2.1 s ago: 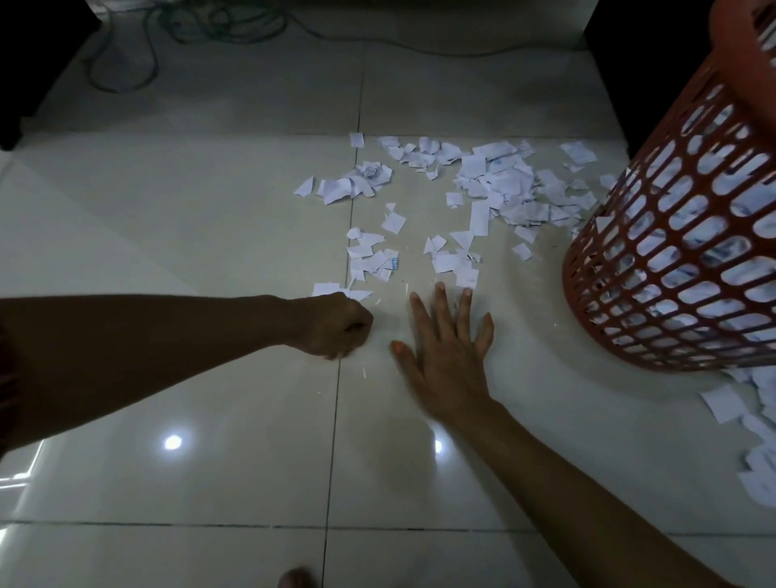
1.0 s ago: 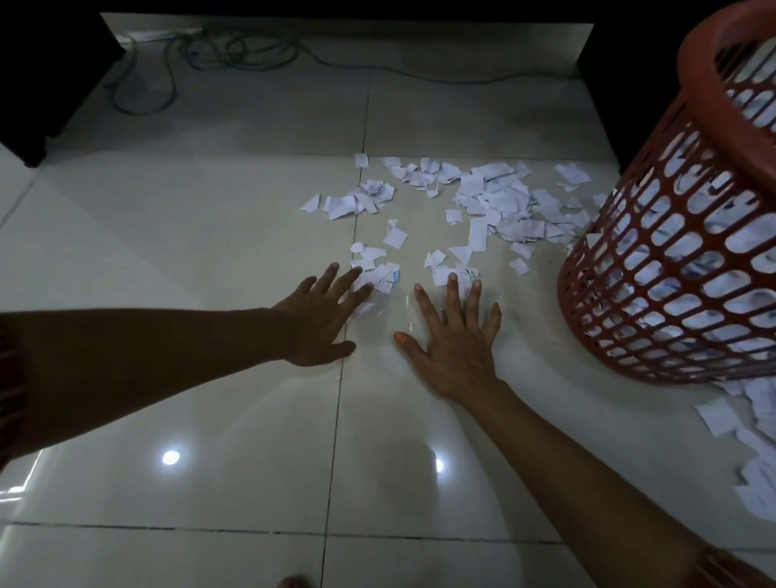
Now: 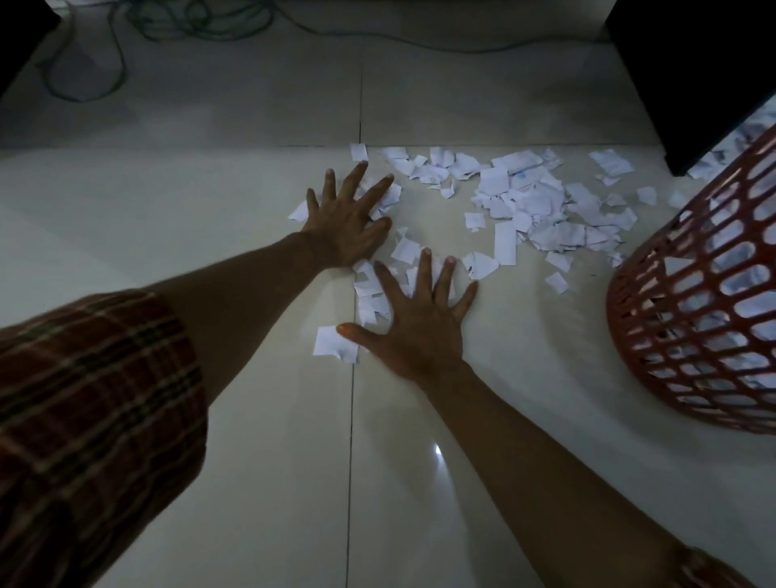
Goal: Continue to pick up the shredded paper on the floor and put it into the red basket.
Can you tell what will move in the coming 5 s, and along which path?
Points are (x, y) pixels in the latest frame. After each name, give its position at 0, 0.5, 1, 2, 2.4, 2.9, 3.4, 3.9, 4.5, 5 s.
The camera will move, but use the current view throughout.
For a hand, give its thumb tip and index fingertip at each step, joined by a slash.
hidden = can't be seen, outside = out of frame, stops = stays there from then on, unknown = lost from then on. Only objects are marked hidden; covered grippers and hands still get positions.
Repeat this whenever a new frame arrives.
handful of white paper scraps: (424, 281) (439, 294) (512, 324) (574, 351) (590, 317) outside outside hidden hidden hidden
handful of white paper scraps: (370, 200) (388, 245) (449, 264) (491, 269) (510, 237) outside hidden outside hidden hidden
left hand: (389, 218)/(388, 176) (394, 282)/(388, 243) (485, 341)/(446, 250) (489, 278)/(483, 270) (505, 236)/(493, 242) (658, 20)/(613, 60) outside outside outside outside
right hand: (346, 321)/(382, 258) (422, 304)/(428, 300) (504, 322)/(515, 327) (555, 340)/(563, 354) (573, 306)/(585, 324) outside outside outside outside outside

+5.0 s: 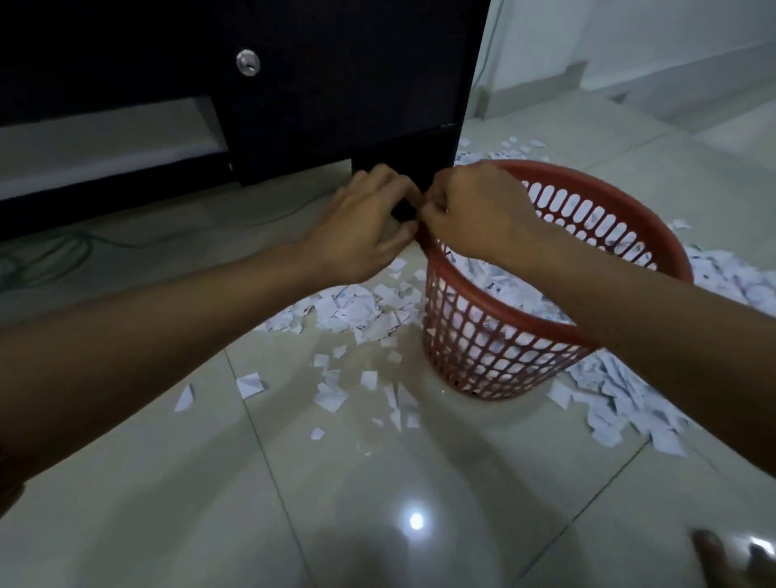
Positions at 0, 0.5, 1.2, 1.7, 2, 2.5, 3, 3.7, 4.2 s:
handful of white paper scraps: (378, 318) (378, 318) (357, 307) (360, 354) (388, 363) (365, 347) (350, 259) hidden hidden
handful of white paper scraps: (325, 309) (325, 309) (325, 309) (289, 308) (321, 314) (298, 345) (307, 284) (521, 185) hidden
left hand: (416, 225)/(419, 205) (316, 332)/(317, 313) (283, 360)/(279, 338) (338, 332)/(316, 287) (360, 337)/(345, 304) (317, 353)/(311, 356) (323, 273)/(312, 278) (539, 179)/(511, 194) (520, 212)/(519, 211)
right hand: (428, 197)/(443, 207) (338, 344)/(351, 326) (319, 327)/(344, 297) (344, 358)/(353, 347) (373, 362)/(378, 347) (353, 348)/(361, 346) (332, 258)/(348, 259) (523, 231)/(547, 216) (559, 197)/(542, 198)

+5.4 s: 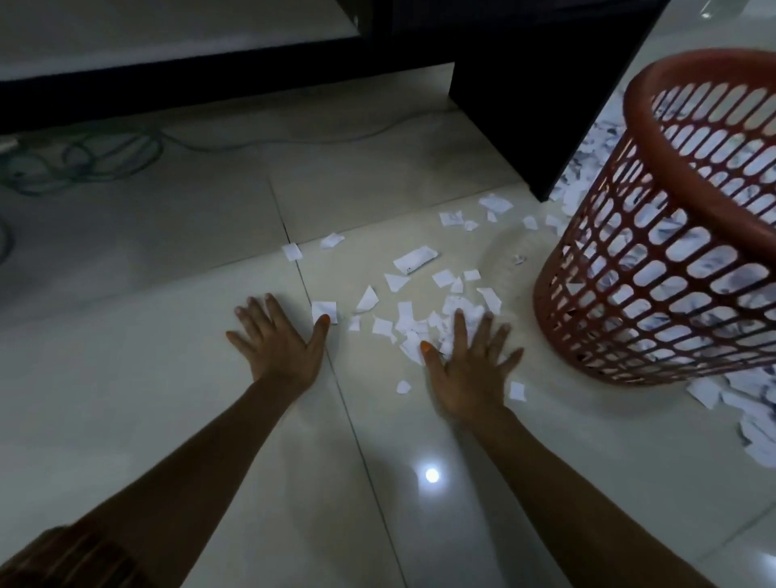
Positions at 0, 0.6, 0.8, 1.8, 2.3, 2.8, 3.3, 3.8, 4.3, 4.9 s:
bunch of white paper scraps: (436, 325) (416, 328) (416, 328) (416, 328) (414, 325) (394, 331) (398, 328) (417, 342) (440, 340) (504, 349)
small bunch of white paper scraps: hidden hidden hidden hidden hidden hidden hidden (375, 327) (375, 327) (451, 368)
left hand: (321, 317)/(265, 298) (370, 310)/(369, 290) (344, 291)/(334, 269) (407, 280)/(389, 242) (407, 291)/(392, 253) (377, 295)/(384, 283) (349, 306)/(349, 292) (352, 379)/(318, 340) (398, 381)/(343, 327) (497, 392)/(462, 322)
right hand: (427, 343)/(460, 312) (457, 261)/(493, 241) (441, 263)/(472, 241) (444, 214)/(481, 199) (403, 286)/(411, 253) (366, 370)/(388, 295) (395, 338)/(404, 334) (411, 351)/(427, 354) (435, 340)/(449, 347) (500, 347)/(517, 359)

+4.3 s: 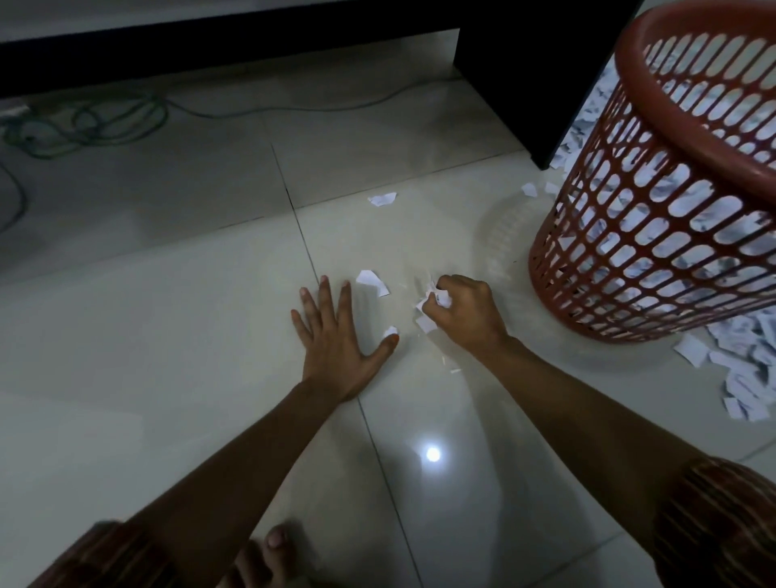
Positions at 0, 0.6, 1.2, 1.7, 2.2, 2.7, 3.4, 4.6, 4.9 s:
bunch of white paper scraps: (436, 298) (497, 306) (521, 309) (561, 339) (556, 332) (530, 296) outside hidden hidden
small bunch of white paper scraps: (373, 285) (445, 321) (478, 320) (501, 326) (489, 311) (464, 298) (580, 14) hidden hidden
left hand: (394, 333)/(343, 283) (488, 342)/(457, 278) (495, 360)/(450, 292) (525, 339)/(503, 306) (492, 316)/(480, 313) (471, 298)/(451, 306) (626, 1)/(552, 46) outside/(760, 46) outside/(758, 51)
right hand: (431, 295)/(444, 303) (493, 301)/(509, 312) (518, 312)/(527, 319) (565, 338)/(578, 351) (558, 330)/(571, 341) (532, 295)/(542, 305) outside outside/(770, 118) outside/(775, 119)

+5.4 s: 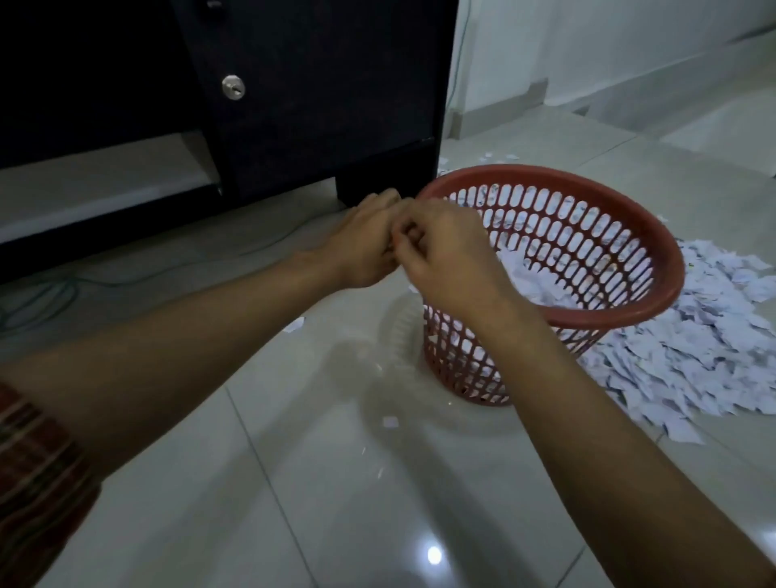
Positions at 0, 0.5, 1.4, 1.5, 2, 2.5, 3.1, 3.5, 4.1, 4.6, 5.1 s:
oblong white paper scrap: (293, 325) (298, 324) (305, 323) (310, 326) (340, 361) (368, 430) (373, 432) (376, 437) (375, 430) (374, 431) (352, 432)
small white paper scrap: (415, 289) (415, 289) (408, 288) (399, 290) (375, 384) (394, 434) (390, 429) (395, 407) (393, 414) (395, 430) (382, 397)
left hand: (413, 244)/(412, 239) (329, 319)/(333, 294) (322, 356)/(305, 324) (326, 359)/(311, 324) (328, 388)/(339, 360) (348, 432)/(360, 427) (377, 466)/(362, 432) (376, 455)/(366, 446) (342, 445)/(355, 440) (365, 428)/(356, 440) (347, 427)/(339, 440)
right hand: (402, 234)/(396, 237) (368, 340)/(371, 326) (371, 314)/(405, 290) (372, 318)/(398, 294) (390, 411)/(379, 396) (395, 454)/(397, 414) (401, 444)/(394, 439) (399, 408)/(398, 412) (394, 412)/(394, 419) (408, 441)/(404, 440) (383, 398)/(386, 405)

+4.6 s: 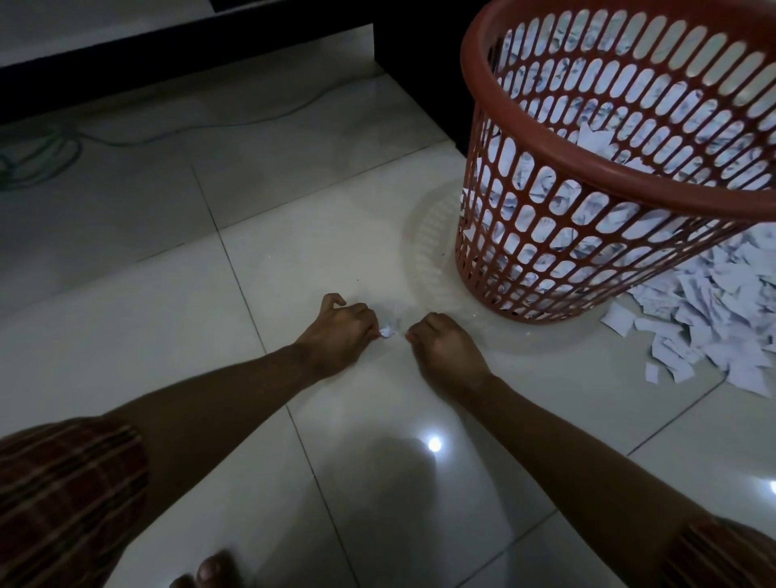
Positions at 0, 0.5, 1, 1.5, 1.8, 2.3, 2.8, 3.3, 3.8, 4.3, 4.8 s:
oblong white paper scrap: (386, 331) (361, 329) (365, 328) (374, 301) (392, 165) outside hidden hidden hidden hidden hidden
small white paper scrap: (409, 333) (398, 297) (388, 336) (405, 294) (389, 220) outside hidden hidden hidden hidden hidden
left hand: (376, 327)/(365, 338) (356, 323)/(347, 335) (356, 324)/(345, 334) (370, 298)/(355, 312) (379, 174)/(374, 184) outside/(503, 0) (570, 45)/(583, 36) (408, 128)/(416, 129) (358, 329)/(361, 320) (358, 333)/(358, 331) (372, 321)/(363, 334)
right hand: (422, 346)/(417, 345) (399, 299)/(402, 307) (393, 336)/(395, 339) (410, 297)/(413, 305) (397, 223)/(395, 234) outside/(574, 24) (624, 85)/(612, 107) (425, 120)/(414, 116) (410, 323)/(408, 323) (397, 329)/(398, 323) (413, 320)/(415, 327)

